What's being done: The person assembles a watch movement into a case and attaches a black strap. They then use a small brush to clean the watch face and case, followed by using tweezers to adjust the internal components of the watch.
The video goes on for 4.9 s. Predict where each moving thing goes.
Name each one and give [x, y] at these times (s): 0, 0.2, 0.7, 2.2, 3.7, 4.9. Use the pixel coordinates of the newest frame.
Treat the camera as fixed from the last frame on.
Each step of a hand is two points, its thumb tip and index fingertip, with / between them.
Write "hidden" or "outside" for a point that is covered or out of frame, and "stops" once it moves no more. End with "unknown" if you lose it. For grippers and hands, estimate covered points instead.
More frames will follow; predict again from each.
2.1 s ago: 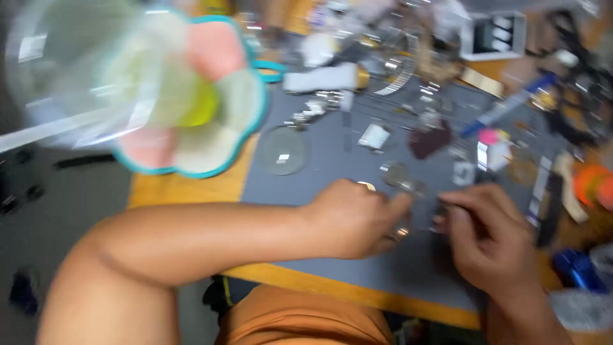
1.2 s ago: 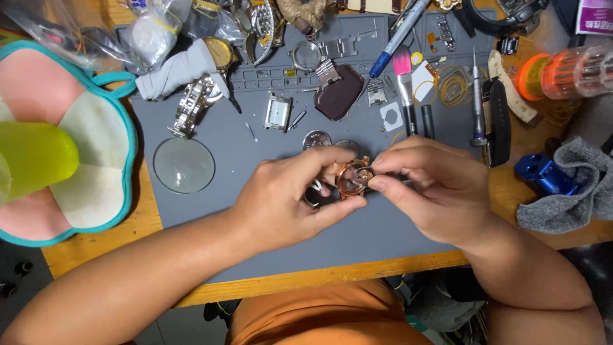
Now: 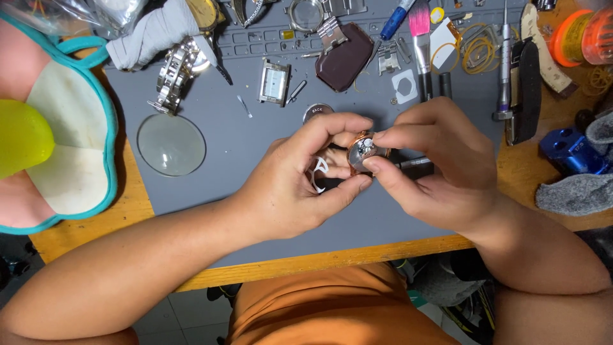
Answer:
rose-gold watch case: [364, 153] [365, 151] [365, 156] [352, 242] [344, 146] [350, 144]
white plastic spacer ring: [319, 172] [314, 168] [314, 171] hidden [362, 149] [374, 154]
left hand: [365, 183]/[368, 129] [358, 168]/[367, 127] [355, 167]/[364, 149] [353, 245]/[318, 228] [351, 154]/[357, 147] [349, 145]/[362, 139]
right hand: [371, 153]/[382, 141] [367, 155]/[380, 139] [375, 156]/[376, 144] [345, 220]/[337, 216] [363, 180]/[366, 157] [364, 180]/[390, 150]

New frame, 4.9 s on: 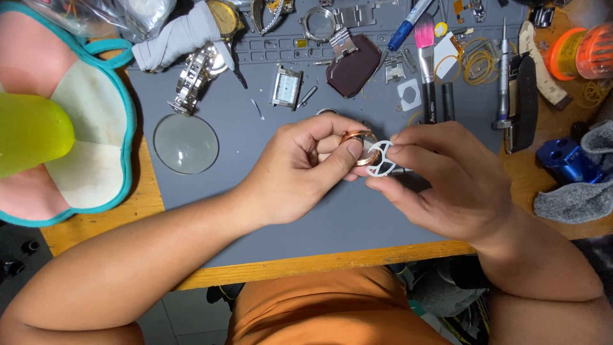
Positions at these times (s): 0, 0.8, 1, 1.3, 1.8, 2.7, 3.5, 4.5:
rose-gold watch case: [359, 148] [361, 149] [364, 150] [369, 149] [368, 148] [364, 151] [355, 151] [256, 41]
small watch movement: hidden hidden [364, 151] [367, 147] [366, 146] [361, 147] [349, 145] hidden
white plastic spacer ring: [381, 158] [368, 159] [370, 156] [371, 152] [369, 151] [365, 152] [356, 151] [256, 40]
round steel case back: [326, 112] [326, 112] [326, 112] [326, 112] [326, 112] [326, 112] [326, 112] [316, 134]
left hand: [359, 148]/[371, 144] [360, 152]/[373, 144] [356, 156]/[376, 137] [356, 165]/[380, 132] [356, 162]/[378, 130] [354, 156]/[376, 136] [360, 155]/[370, 141] [255, 44]/[266, 39]
right hand: [371, 183]/[397, 154] [360, 181]/[385, 164] [361, 180]/[383, 156] [361, 170]/[381, 148] [364, 165]/[382, 147] [364, 163]/[376, 154] [458, 123]/[443, 108] [327, 144]/[328, 127]

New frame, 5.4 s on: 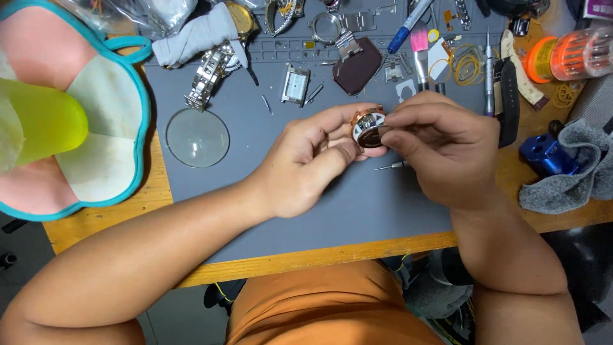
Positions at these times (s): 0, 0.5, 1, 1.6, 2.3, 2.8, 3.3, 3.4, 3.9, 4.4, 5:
rose-gold watch case: [369, 128] [370, 133] [382, 146] [373, 152] [376, 147] [374, 164] [375, 141] [380, 141] [378, 144] [380, 157] [390, 181]
left hand: [353, 145]/[377, 110] [367, 154]/[378, 116] [359, 154]/[382, 130] [359, 160]/[369, 131] [360, 151]/[376, 135] [358, 162]/[376, 152] [364, 146]/[373, 128] [368, 149]/[375, 130] [362, 146]/[374, 130] [366, 158]/[383, 139] [373, 180]/[388, 164]
right hand: [387, 134]/[389, 121] [383, 130]/[390, 123] [380, 157]/[383, 137] [373, 161]/[375, 148] [384, 154]/[386, 138] [389, 165]/[387, 157] [383, 138]/[387, 125] [382, 146]/[390, 117] [390, 140]/[385, 134] [398, 151]/[394, 142] [399, 176]/[395, 167]

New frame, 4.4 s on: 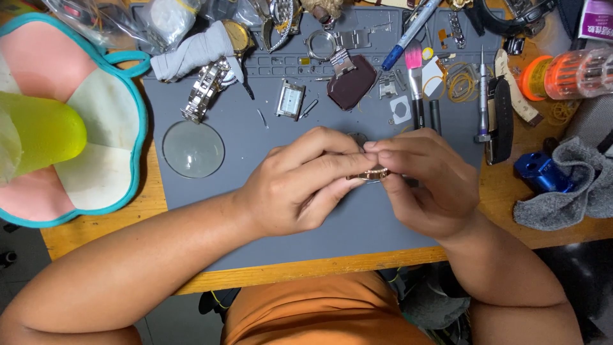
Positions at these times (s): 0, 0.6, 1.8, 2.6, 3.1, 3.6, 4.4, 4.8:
rose-gold watch case: [369, 174] [379, 198] [373, 165] [389, 105] hidden hidden hidden outside
black wristwatch with rubber strap: [511, 15] [511, 15] [511, 15] [511, 15] [511, 15] [463, 68] [372, 166] [377, 149]
left hand: [355, 176]/[371, 158] [361, 198]/[375, 183] [357, 169]/[364, 160] [382, 125]/[385, 109] [497, 10]/[486, 3] unknown
right hand: [388, 168]/[384, 160] [389, 193]/[385, 185] [377, 162]/[374, 150] [371, 175]/[379, 163] [378, 181]/[389, 175] [399, 173]/[400, 175] [397, 203]/[399, 177] [384, 175]/[394, 170]

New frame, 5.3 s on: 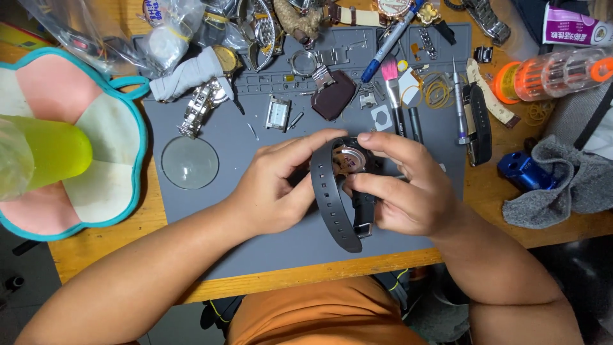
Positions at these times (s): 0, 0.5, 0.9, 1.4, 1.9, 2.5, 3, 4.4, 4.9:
black wristwatch with rubber strap: [350, 159] [347, 160] [341, 159] [346, 153] [355, 158] [354, 158] [353, 155] [370, 156] [356, 188]
left hand: [326, 166]/[342, 134] [329, 166]/[343, 137] [334, 168]/[332, 153] [334, 168]/[344, 119] [332, 167]/[344, 128] [331, 171]/[346, 135] [336, 180]/[347, 138] [350, 215]/[353, 190] [351, 210]/[346, 201]
right hand: [350, 198]/[354, 177] [349, 192]/[356, 174] [356, 177]/[360, 165] [357, 176]/[361, 159] [361, 175]/[378, 153] [366, 179]/[373, 153] [362, 179]/[371, 152] [396, 143]/[389, 119] [375, 177]/[345, 165]

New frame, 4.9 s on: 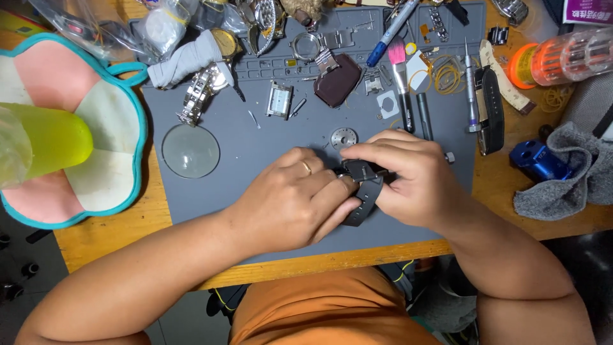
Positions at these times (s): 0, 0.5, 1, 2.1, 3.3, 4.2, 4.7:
perforated round metal disc: [344, 140] [344, 140] [344, 140] [310, 122] [338, 117] stops
black wristwatch with rubber strap: [358, 177] [354, 167] [340, 199] [336, 209] [354, 168] [354, 160] [360, 161]
silver screwdriver with purple cap: [396, 171] [396, 171] [396, 171] hidden [498, 184] [538, 105] [471, 92]
left hand: [352, 199]/[347, 190] [360, 219]/[354, 161] [349, 228]/[344, 202] [340, 229]/[331, 216] [366, 213]/[350, 154] [370, 208]/[348, 144] [370, 209]/[350, 144]
right hand: [378, 166]/[347, 153] [372, 155]/[358, 141] [384, 173]/[353, 152] [313, 135]/[312, 123] [504, 179]/[495, 172] [513, 104]/[502, 115] [464, 101]/[473, 91]

